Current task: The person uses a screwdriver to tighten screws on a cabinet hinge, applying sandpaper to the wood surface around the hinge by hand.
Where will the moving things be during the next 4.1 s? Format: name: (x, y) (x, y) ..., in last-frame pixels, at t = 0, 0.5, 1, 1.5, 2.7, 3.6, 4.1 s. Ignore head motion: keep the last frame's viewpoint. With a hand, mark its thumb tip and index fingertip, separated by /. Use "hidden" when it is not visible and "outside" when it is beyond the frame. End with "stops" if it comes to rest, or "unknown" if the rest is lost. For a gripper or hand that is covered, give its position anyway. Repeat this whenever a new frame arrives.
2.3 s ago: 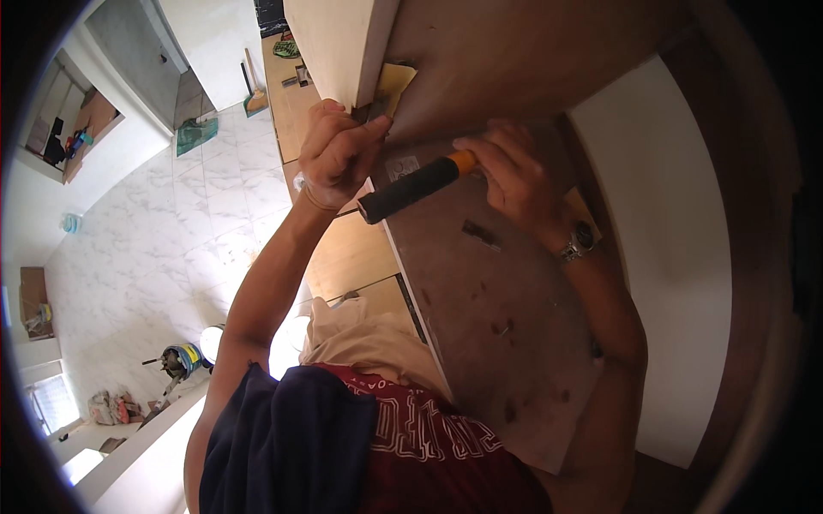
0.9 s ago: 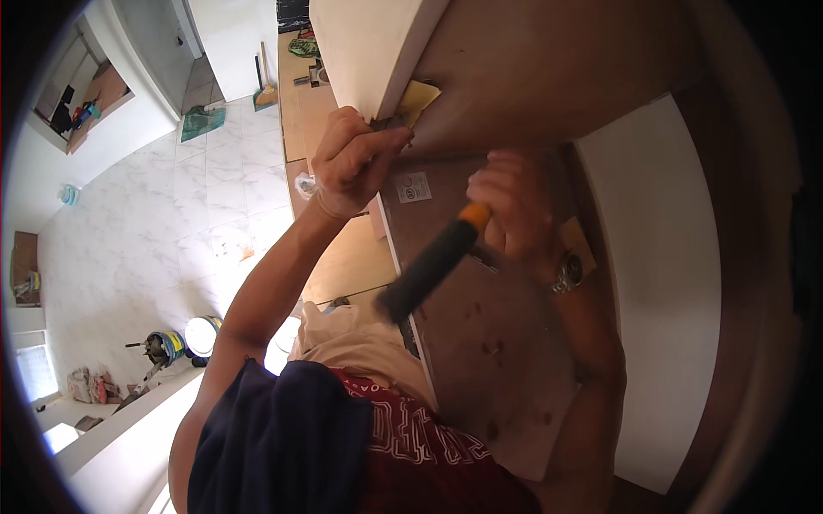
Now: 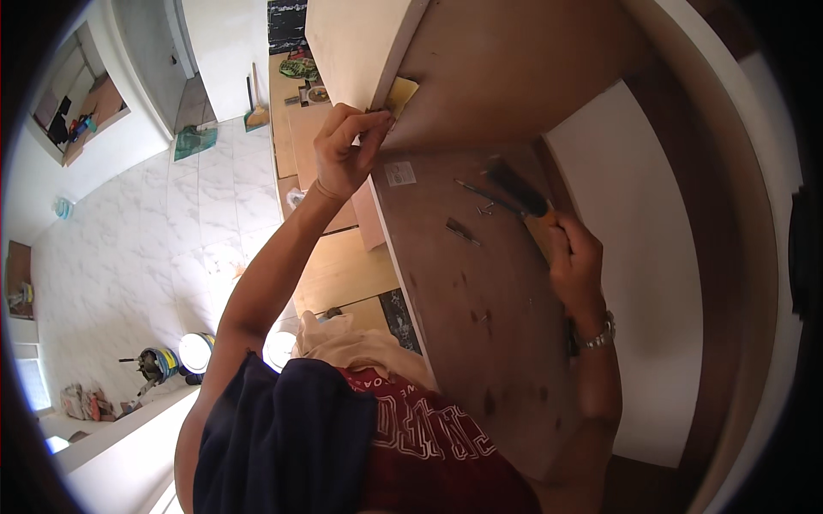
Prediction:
screwdriver with black and orange handle: (538, 206) (597, 309) (613, 294) (558, 279) (435, 227) (425, 212) (430, 210)
small metal screw: hidden hidden hidden hidden (402, 131) (395, 120) (395, 115)
left hand: (388, 131)/(389, 125) (487, 222)/(502, 223) (515, 282)/(513, 271) (507, 281)/(516, 270) (392, 137)/(405, 131) (382, 127)/(394, 123) (392, 138)/(410, 114)
right hand: (554, 229)/(551, 220) (598, 320)/(585, 296) (608, 320)/(611, 291) (548, 319)/(550, 296) (439, 275)/(433, 245) (432, 258)/(431, 220) (438, 250)/(439, 220)

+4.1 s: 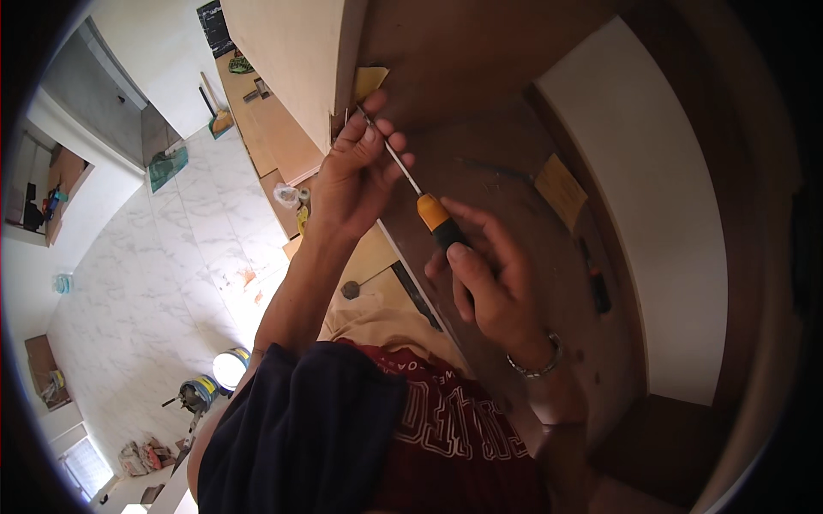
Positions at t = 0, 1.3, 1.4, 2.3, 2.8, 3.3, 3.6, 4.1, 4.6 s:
screwdriver with black and orange handle: (431, 211) (419, 200) (418, 198) (434, 191) (429, 203) (437, 203) (430, 208) (432, 208) (442, 204)
left hand: (365, 134)/(378, 98) (364, 146)/(390, 115) (360, 139)/(380, 118) (371, 133)/(381, 130) (376, 141)/(384, 135) (378, 141)/(391, 137) (381, 146)/(400, 155) (384, 144)/(401, 147) (393, 152)/(409, 154)
right hand: (451, 257)/(443, 218) (445, 244)/(435, 192) (441, 240)/(435, 185) (461, 252)/(455, 204) (454, 260)/(455, 200) (462, 254)/(460, 204) (443, 266)/(444, 205) (455, 252)/(455, 192) (464, 263)/(457, 207)

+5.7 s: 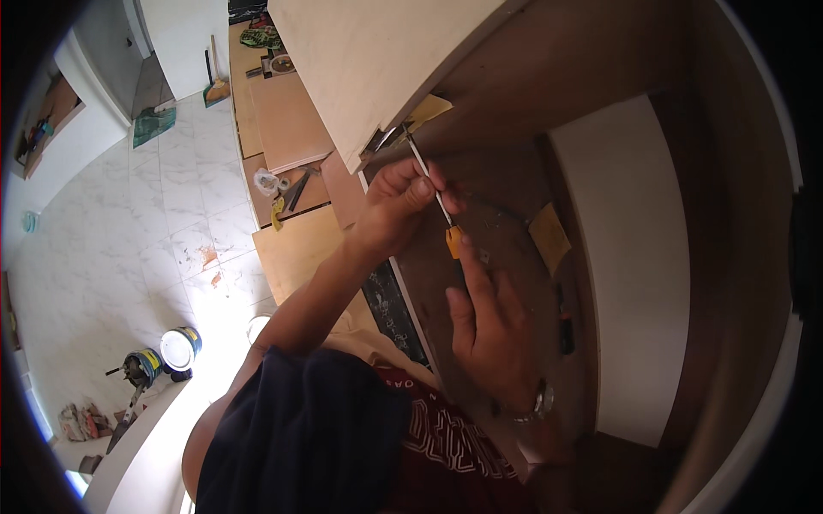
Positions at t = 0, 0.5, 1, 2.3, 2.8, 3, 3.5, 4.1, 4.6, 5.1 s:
left hand: (423, 186)/(436, 187) (424, 184)/(440, 198) (432, 184)/(446, 196) (443, 180)/(457, 187) (438, 181)/(452, 192) (432, 180)/(447, 191) (431, 177)/(447, 183) (433, 184)/(445, 188) (433, 191)/(444, 195) (434, 184)/(442, 186)
right hand: (462, 288)/(469, 234) (459, 294)/(473, 239) (485, 294)/(466, 247) (470, 273)/(480, 222) (486, 276)/(460, 228) (465, 277)/(480, 225) (468, 284)/(468, 238) (473, 281)/(468, 233) (468, 287)/(478, 230) (457, 288)/(468, 226)

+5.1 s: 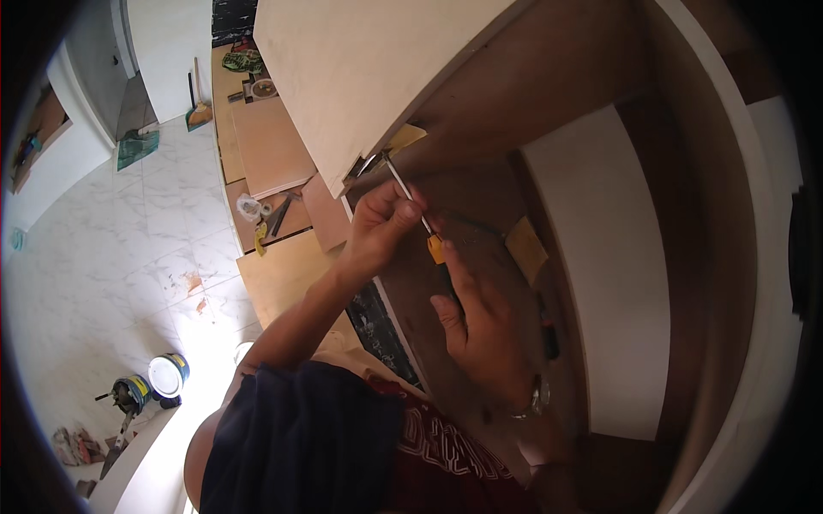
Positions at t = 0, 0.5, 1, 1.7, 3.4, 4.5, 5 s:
screwdriver with black and orange handle: (436, 248) (442, 247) (437, 248) (424, 261) (444, 251) (435, 252) (482, 275)
light plywood cabinet door: (358, 75) (358, 75) (358, 75) (358, 75) (358, 75) (362, 62) (324, 44)
left hand: (412, 206)/(419, 206) (416, 202)/(428, 211) (405, 196)/(420, 209) (398, 199)/(420, 220) (410, 195)/(431, 211) (303, 120)/(335, 110) (258, 82)/(276, 73)
right hand: (438, 301)/(444, 243) (450, 295)/(454, 246) (438, 297)/(449, 242) (431, 305)/(441, 254) (449, 288)/(456, 234) (438, 275)/(437, 226) (475, 305)/(488, 256)

